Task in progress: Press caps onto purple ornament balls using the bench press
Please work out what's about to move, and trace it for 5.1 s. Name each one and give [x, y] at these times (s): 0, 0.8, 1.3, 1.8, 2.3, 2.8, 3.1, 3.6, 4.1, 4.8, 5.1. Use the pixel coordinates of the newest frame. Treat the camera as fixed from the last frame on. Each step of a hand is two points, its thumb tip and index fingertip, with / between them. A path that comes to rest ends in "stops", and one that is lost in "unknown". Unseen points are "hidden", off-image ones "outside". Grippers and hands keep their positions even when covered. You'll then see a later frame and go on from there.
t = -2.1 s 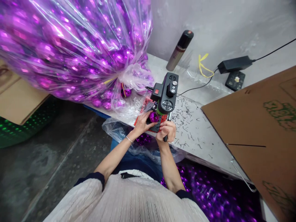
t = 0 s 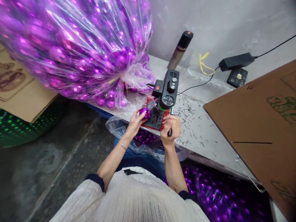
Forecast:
purple ornament ball: [145, 114] [154, 116] [156, 115] [156, 116] [156, 116] [155, 128] hidden hidden hidden hidden hidden
purple ornament ball: hidden hidden hidden hidden hidden hidden hidden hidden [139, 102] [153, 114] [156, 116]
left hand: [144, 112]/[143, 109] [157, 122]/[152, 111] [159, 121]/[155, 110] [158, 122]/[155, 110] [158, 122]/[156, 110] [155, 134]/[156, 124] [151, 144]/[152, 137] [146, 95]/[143, 91] [139, 100]/[140, 100] [156, 119]/[151, 109] [159, 121]/[155, 110]
right hand: [167, 122]/[162, 125] [167, 122]/[162, 124] [169, 121]/[163, 123] [166, 125]/[161, 125] [163, 126]/[159, 127] [171, 118]/[165, 122] [168, 122]/[162, 125] [168, 122]/[161, 126] [169, 120]/[163, 124] [172, 118]/[166, 122] [171, 118]/[165, 122]

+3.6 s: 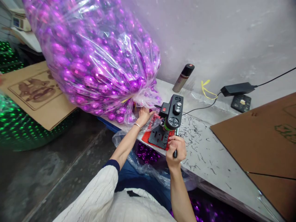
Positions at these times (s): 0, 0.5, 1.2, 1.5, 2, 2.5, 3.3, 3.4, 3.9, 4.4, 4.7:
press lever with black grip: [175, 150] [178, 150] [182, 149] [181, 149] [175, 151] [174, 151] [178, 150] [177, 150] [177, 151] [180, 149] [180, 149]
purple ornament ball: hidden [146, 118] [159, 131] [162, 133] [162, 133] [162, 134] [155, 158] [155, 159] hidden hidden hidden
purple ornament ball: hidden hidden hidden hidden hidden hidden hidden hidden hidden [147, 123] [149, 133]
left hand: [153, 112]/[150, 109] [147, 117]/[147, 116] [162, 137]/[157, 126] [165, 139]/[161, 127] [165, 140]/[161, 128] [164, 139]/[161, 127] [156, 166]/[159, 154] [158, 170]/[159, 153] [148, 107]/[145, 105] [146, 122]/[148, 122] [150, 133]/[149, 127]

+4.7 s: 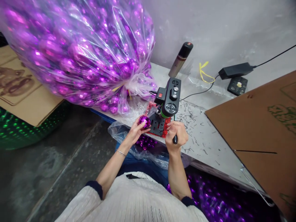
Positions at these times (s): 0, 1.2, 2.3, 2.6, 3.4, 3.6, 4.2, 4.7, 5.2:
press lever with black grip: [175, 136] [181, 133] [171, 138] [170, 138] [176, 136] [176, 135] [172, 138] stops
purple ornament ball: [145, 123] [155, 120] [158, 122] [158, 122] [157, 122] [154, 132] hidden hidden hidden
left hand: [146, 122]/[145, 116] [157, 126]/[154, 114] [161, 129]/[157, 116] [161, 129]/[157, 116] [159, 129]/[156, 117] [154, 138]/[155, 127] [143, 120]/[147, 115] [149, 99]/[147, 99] [137, 112]/[138, 110]
right hand: [172, 127]/[166, 131] [176, 122]/[170, 128] [168, 132]/[163, 132] [168, 133]/[163, 133] [172, 127]/[165, 129] [173, 127]/[166, 129] [169, 129]/[164, 132] stops

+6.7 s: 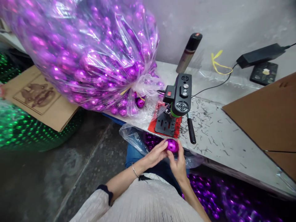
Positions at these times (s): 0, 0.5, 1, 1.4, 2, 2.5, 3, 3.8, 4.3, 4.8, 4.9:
press lever with black grip: [191, 131] [191, 131] [191, 131] [191, 131] [191, 131] [191, 131] [184, 138] [190, 138] [186, 138] stops
purple ornament ball: [140, 102] [140, 101] [144, 101] [159, 122] [168, 121] [168, 121] [168, 121] [168, 122] hidden hidden hidden
left hand: [170, 144]/[175, 144] [142, 105]/[141, 100] [147, 101]/[143, 97] [160, 121]/[156, 118] [170, 127]/[166, 117] [170, 128]/[166, 115] [169, 129]/[166, 115] [169, 130]/[165, 117] [160, 136]/[157, 122] [149, 95]/[148, 94] [150, 97]/[148, 93]

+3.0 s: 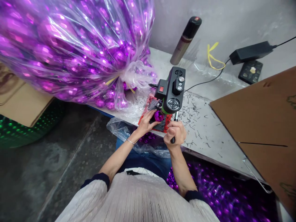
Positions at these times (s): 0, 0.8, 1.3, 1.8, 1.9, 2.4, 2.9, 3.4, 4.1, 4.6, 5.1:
press lever with black grip: [174, 135] [180, 135] [176, 135] [175, 134] [175, 134] [179, 135] [180, 134] [180, 135] [179, 135] [174, 136] [173, 135]
purple ornament ball: hidden hidden hidden hidden hidden [145, 115] [154, 116] [155, 117] [158, 115] stops
left hand: [159, 123]/[157, 110] [159, 125]/[156, 111] [150, 131]/[147, 116] [140, 87]/[139, 85] [141, 89]/[139, 84] [146, 114]/[146, 108] [158, 121]/[153, 110] [159, 123]/[156, 110] [163, 123]/[158, 109] stops
right hand: [170, 130]/[166, 132] [175, 126]/[169, 130] [172, 127]/[166, 131] [171, 127]/[165, 129] [171, 127]/[165, 130] [175, 125]/[169, 129] [176, 125]/[170, 129] [176, 125]/[169, 129] [175, 126]/[169, 130] [171, 130]/[165, 130] [170, 130]/[165, 130]

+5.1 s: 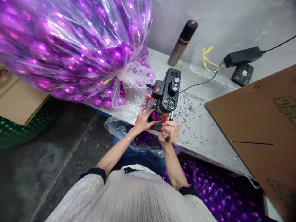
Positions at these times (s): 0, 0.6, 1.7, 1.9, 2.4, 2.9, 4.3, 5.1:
press lever with black grip: [168, 134] [179, 131] [172, 133] [172, 133] [172, 133] [176, 133] stops
purple ornament ball: hidden hidden hidden hidden [136, 101] [149, 117] [149, 111] [154, 115]
right hand: [166, 129]/[161, 129] [174, 122]/[166, 123] [169, 125]/[163, 129] stops

